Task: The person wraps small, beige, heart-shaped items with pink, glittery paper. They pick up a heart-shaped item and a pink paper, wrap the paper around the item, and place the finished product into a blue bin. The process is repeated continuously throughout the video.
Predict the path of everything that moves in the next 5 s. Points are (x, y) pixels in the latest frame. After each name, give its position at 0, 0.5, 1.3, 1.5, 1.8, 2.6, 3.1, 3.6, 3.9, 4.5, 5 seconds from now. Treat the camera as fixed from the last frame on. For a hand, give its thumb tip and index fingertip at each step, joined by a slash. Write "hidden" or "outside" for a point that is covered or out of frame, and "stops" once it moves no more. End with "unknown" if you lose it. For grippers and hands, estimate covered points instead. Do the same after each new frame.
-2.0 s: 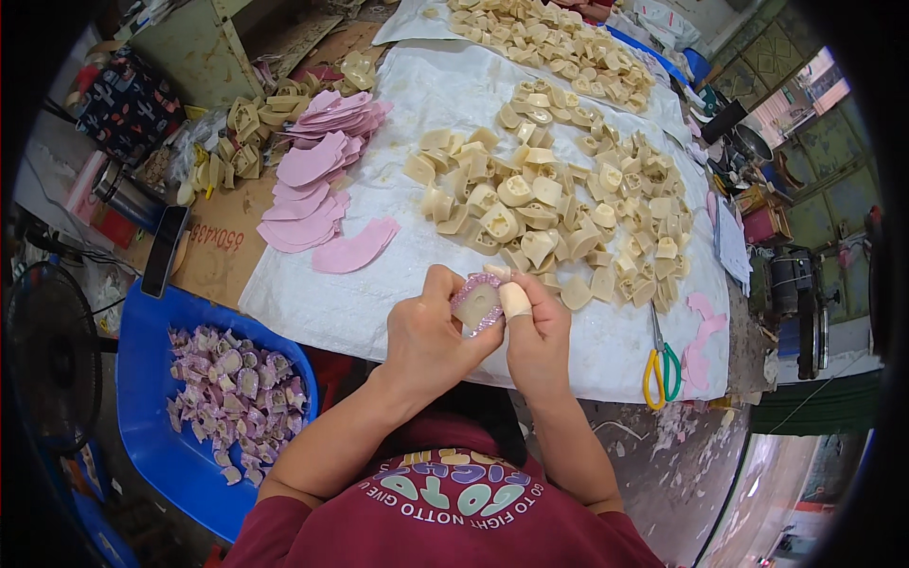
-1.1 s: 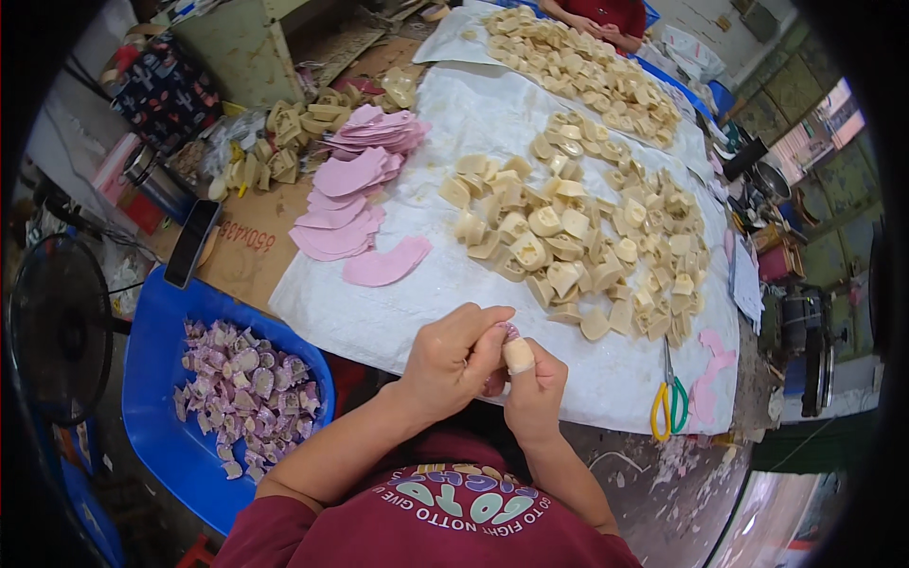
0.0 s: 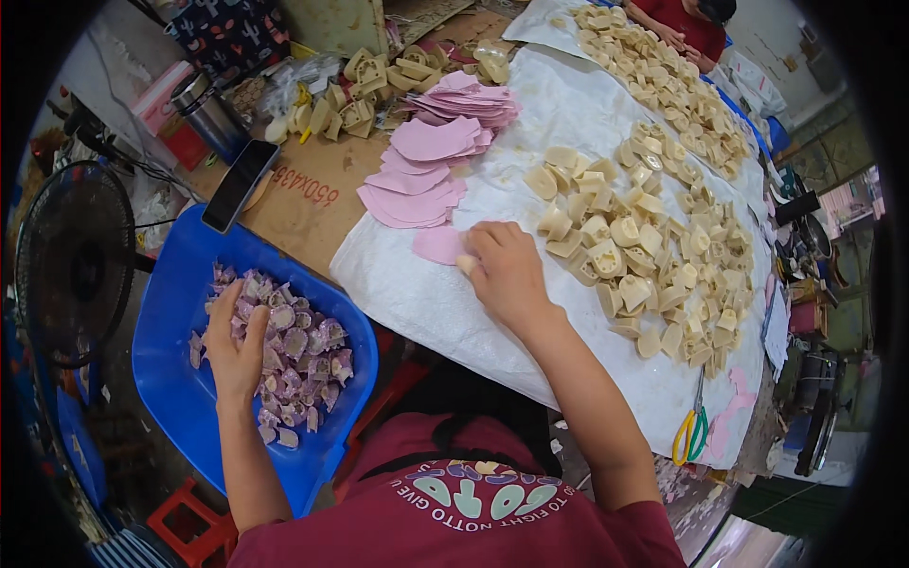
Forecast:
small stack of pink papers: (442, 246) (456, 261) (562, 310) (534, 302) stops
pink glitter paper strip: hidden hidden (579, 278) (646, 328) (550, 337) (552, 282) (557, 300) (561, 325) (580, 334) (586, 330) (560, 342)
beige plastic piece: hidden hidden hidden hidden (571, 353) (529, 337) (538, 379) (587, 377) (588, 379) (595, 358) (568, 353)
left hand: (257, 305)/(245, 288) (452, 274)/(450, 234) (530, 341)/(550, 312) (501, 328)/(519, 294) (562, 330)/(566, 317) (530, 273)/(549, 266) (536, 285)/(549, 275) (555, 305)/(576, 293) (569, 327)/(594, 314) (575, 334)/(588, 324) (556, 343)/(562, 342)
right hand: (467, 257)/(472, 249) (473, 278)/(478, 275) (588, 302)/(586, 294) (652, 335)/(653, 327) (568, 371)/(583, 353) (536, 368)/(568, 318) (537, 387)/(559, 353) (586, 384)/(618, 361) (585, 388)/(621, 370) (598, 372)/(625, 361) (574, 377)/(587, 360)

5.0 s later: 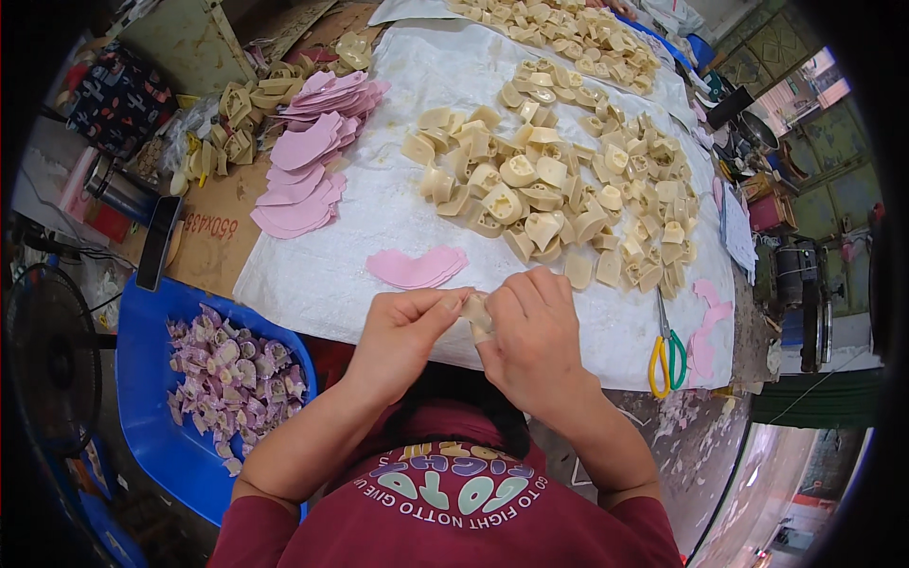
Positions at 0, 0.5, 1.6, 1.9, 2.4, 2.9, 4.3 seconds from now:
pink glitter paper strip: (463, 302) (459, 327) (468, 307) (495, 283) (512, 309) (477, 291) (498, 313)
left hand: (459, 305)/(470, 302) (468, 319)/(486, 277) (467, 323)/(470, 309) (453, 333)/(452, 319) (464, 336)/(476, 322) (472, 316)/(478, 304) (472, 315)/(478, 302)
right hand: (490, 335)/(493, 314) (492, 335)/(495, 316) (485, 328)/(505, 301) (528, 327)/(553, 250) (535, 319)/(515, 296) (495, 324)/(512, 298) (518, 316)/(502, 295)

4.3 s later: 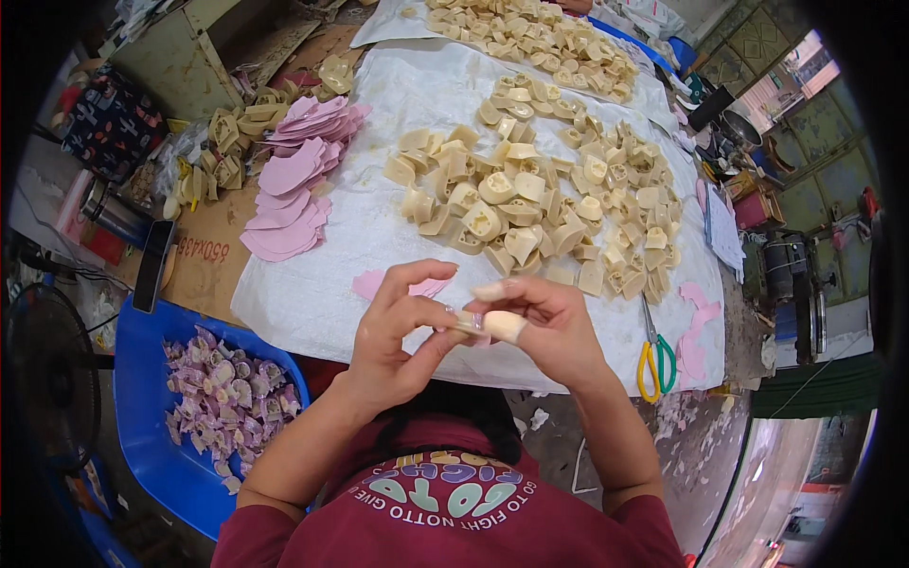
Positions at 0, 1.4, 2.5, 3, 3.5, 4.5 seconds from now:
pink glitter paper strip: (474, 328) (457, 306) (446, 320) (443, 306) (455, 331) (456, 315)
beige plastic piece: (467, 321) (459, 310) (444, 317) (458, 316) (465, 332) (457, 333)
left hand: (450, 332)/(454, 319) (439, 315)/(447, 291) (429, 287)/(434, 251) (441, 314)/(436, 249) (454, 350)/(469, 263) (458, 350)/(440, 319)
right hand: (494, 330)/(477, 311) (480, 315)/(483, 309) (445, 335)/(434, 289) (460, 337)/(452, 282) (495, 305)/(465, 294) (483, 312)/(465, 304)

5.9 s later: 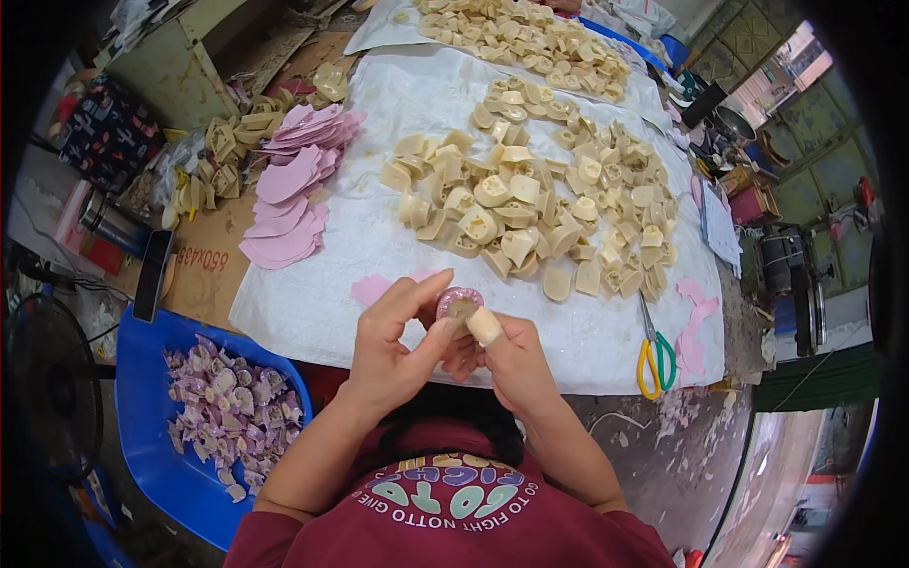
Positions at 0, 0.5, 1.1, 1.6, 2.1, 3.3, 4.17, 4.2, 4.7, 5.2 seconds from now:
pink glitter paper strip: (459, 297) (458, 318) (466, 324) (462, 328) (453, 317) hidden hidden hidden hidden hidden
beige plastic piece: (460, 310) (458, 331) (463, 344) (468, 335) (466, 322) hidden hidden hidden hidden hidden
pink glitter paper strip: hidden hidden hidden hidden hidden (390, 291) (481, 239) (489, 241) (429, 317) (423, 299)
beige plastic piece: hidden hidden hidden hidden hidden hidden hidden hidden (583, 263) (517, 320)
left hand: (449, 322)/(446, 272) (446, 318)/(460, 293) (456, 328)/(475, 310) (454, 337)/(464, 307) (462, 341)/(461, 322) (402, 351)/(397, 323) (395, 345)/(385, 315) (393, 344)/(380, 312) (423, 302)/(436, 296) (407, 292)/(426, 280)
right hand: (470, 319)/(447, 334) (462, 343)/(469, 355) (478, 340)/(462, 368) (487, 311)/(462, 347) (480, 317)/(477, 297) (413, 296)/(395, 272) (484, 273)/(489, 258) (499, 275)/(504, 260) (567, 288)/(581, 269) (517, 335)/(529, 302)

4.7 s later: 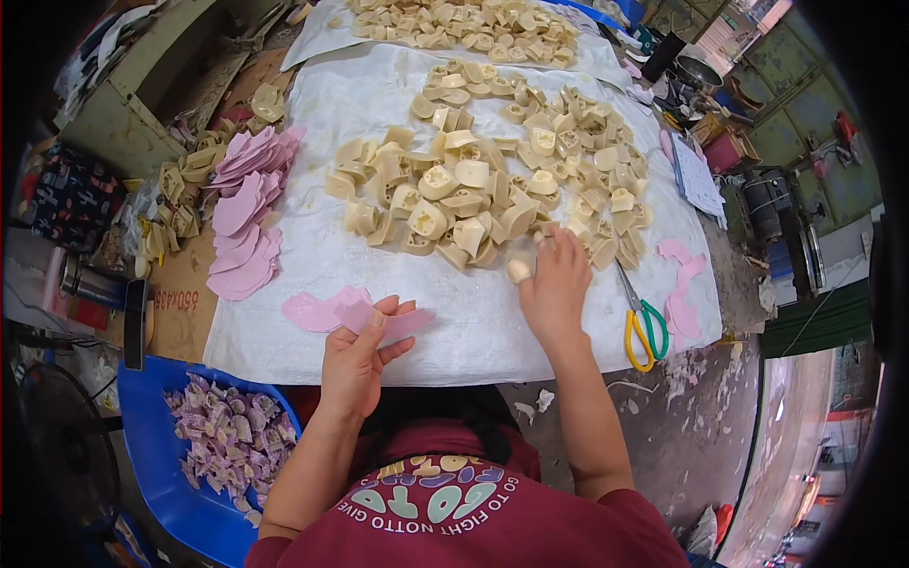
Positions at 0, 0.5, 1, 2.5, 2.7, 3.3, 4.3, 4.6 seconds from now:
pink glitter paper strip: (388, 324) (376, 307) (364, 333) (396, 324) (397, 329) (382, 381) (401, 352) (394, 344)
beige plastic piece: (545, 239) (476, 313) (396, 359) (409, 341) (412, 339) (401, 364) (418, 340) (407, 345)
left hand: (377, 310)/(393, 301) (357, 304)/(378, 287) (340, 333)/(375, 303) (376, 342)/(392, 325) (385, 348)/(402, 335) (389, 369)/(386, 350) (404, 326)/(409, 301) (383, 337)/(396, 326)
right hand: (533, 268)/(544, 245) (479, 329)/(485, 292) (416, 372)/(411, 343) (437, 357)/(427, 334) (442, 360)/(428, 336) (432, 369)/(420, 352) (429, 349)/(427, 332) (416, 347)/(419, 335)

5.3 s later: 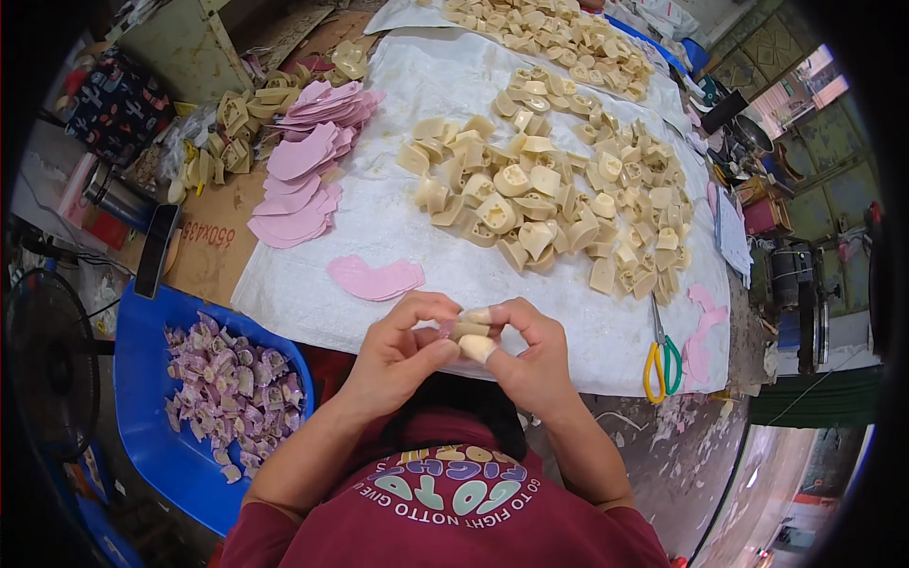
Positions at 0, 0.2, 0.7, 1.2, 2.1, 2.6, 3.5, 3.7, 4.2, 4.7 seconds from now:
pink glitter paper strip: (440, 334) (489, 342) (492, 328) (493, 330) (471, 321) (470, 337) (485, 330) (478, 328) (467, 334) (469, 304)
beige plastic piece: (469, 329) (477, 359) (465, 349) (474, 338) (460, 319) (459, 325) (471, 323) (463, 332) (466, 325) (482, 311)
left hand: (454, 344)/(456, 337) (455, 377)/(460, 363) (459, 363)/(455, 352) (458, 355)/(463, 348) (455, 336)/(457, 325) (452, 342)/(458, 334) (469, 322)/(466, 307) (463, 319)/(461, 311) (468, 331)/(464, 321) (463, 313)/(455, 282)
right hand: (470, 346)/(479, 319) (477, 363)/(513, 273) (532, 353)/(533, 276) (516, 341)/(495, 321) (510, 358)/(502, 323) (508, 354)/(482, 330) (503, 335)/(471, 311) (503, 341)/(482, 306) (494, 331)/(485, 316) (503, 322)/(501, 304)

